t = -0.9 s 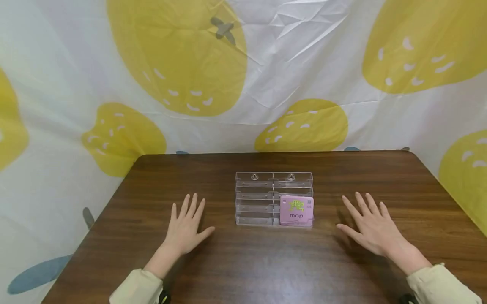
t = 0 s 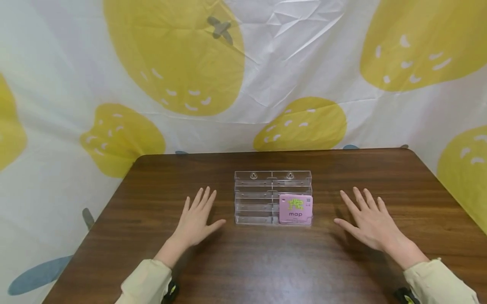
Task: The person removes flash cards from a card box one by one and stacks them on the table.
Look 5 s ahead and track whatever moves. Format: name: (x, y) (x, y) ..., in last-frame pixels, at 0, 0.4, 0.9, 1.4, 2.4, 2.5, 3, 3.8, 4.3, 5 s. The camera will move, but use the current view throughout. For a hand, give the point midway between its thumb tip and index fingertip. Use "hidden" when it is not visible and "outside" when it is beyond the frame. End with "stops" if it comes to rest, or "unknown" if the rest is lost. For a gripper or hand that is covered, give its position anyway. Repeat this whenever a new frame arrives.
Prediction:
left hand: (224, 202) (230, 201) (236, 200) (241, 201) stops

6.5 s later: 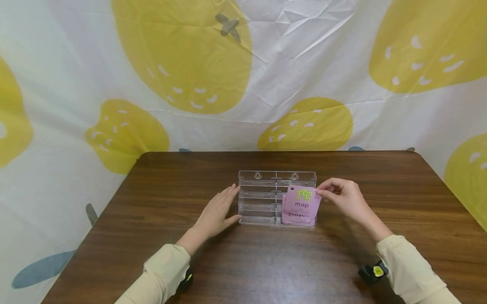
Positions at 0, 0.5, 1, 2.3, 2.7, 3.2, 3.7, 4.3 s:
pink map flash card: (302, 202) (309, 204) (318, 221) (332, 252) (333, 256) (337, 259) stops
right hand: (316, 189) (323, 190) (329, 205) (339, 231) (340, 234) (342, 237) (343, 238) (347, 239)

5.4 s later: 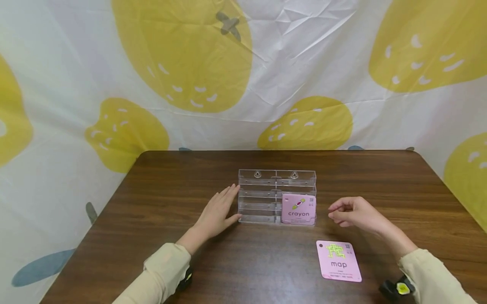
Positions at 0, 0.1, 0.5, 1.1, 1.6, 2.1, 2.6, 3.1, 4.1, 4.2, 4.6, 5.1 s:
pink crayon flash card: (298, 209) (298, 209) (298, 209) (298, 209) (298, 209) (299, 206) (299, 205) (299, 203) (313, 217) (315, 218) (322, 226) (331, 240)
right hand: (327, 210) (324, 207) (316, 198) (310, 196) (309, 197) (311, 194) (312, 193) (313, 190) (325, 200) (326, 202) (333, 209) (341, 218)

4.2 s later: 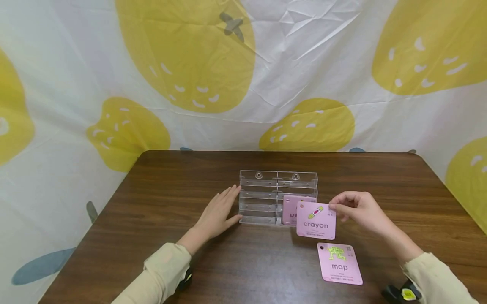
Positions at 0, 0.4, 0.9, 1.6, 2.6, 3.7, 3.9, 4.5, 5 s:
pink crayon flash card: (316, 220) (323, 228) (332, 242) (337, 260) (339, 264) stops
right hand: (327, 204) (334, 211) (342, 221) (343, 237) (342, 241) (345, 238) (342, 232) (332, 219) (320, 204)

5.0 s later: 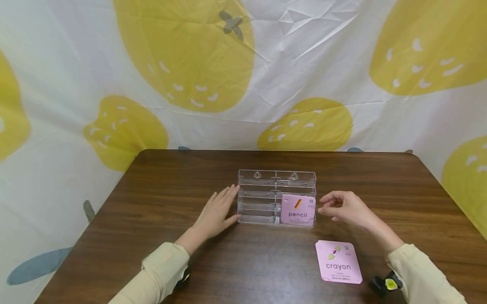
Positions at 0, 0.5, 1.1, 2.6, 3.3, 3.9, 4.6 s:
pink pencil flash card: (298, 209) (298, 209) (298, 210) (299, 204) (300, 201) (307, 207) (320, 226)
right hand: (318, 203) (311, 198) (309, 199) (312, 192) (315, 190) (322, 194) (332, 209)

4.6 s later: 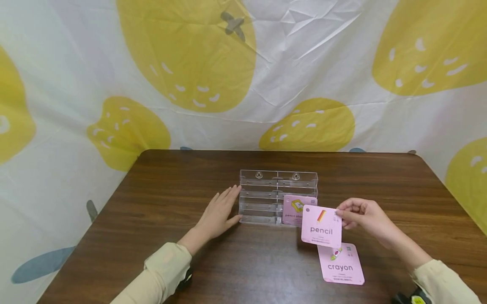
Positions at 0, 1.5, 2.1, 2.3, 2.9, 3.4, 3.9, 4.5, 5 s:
pink pencil flash card: (322, 226) (337, 255) (339, 258) stops
right hand: (334, 210) (345, 234) (344, 237) (344, 238) (349, 226) (334, 216) (324, 205) (318, 199) (314, 199)

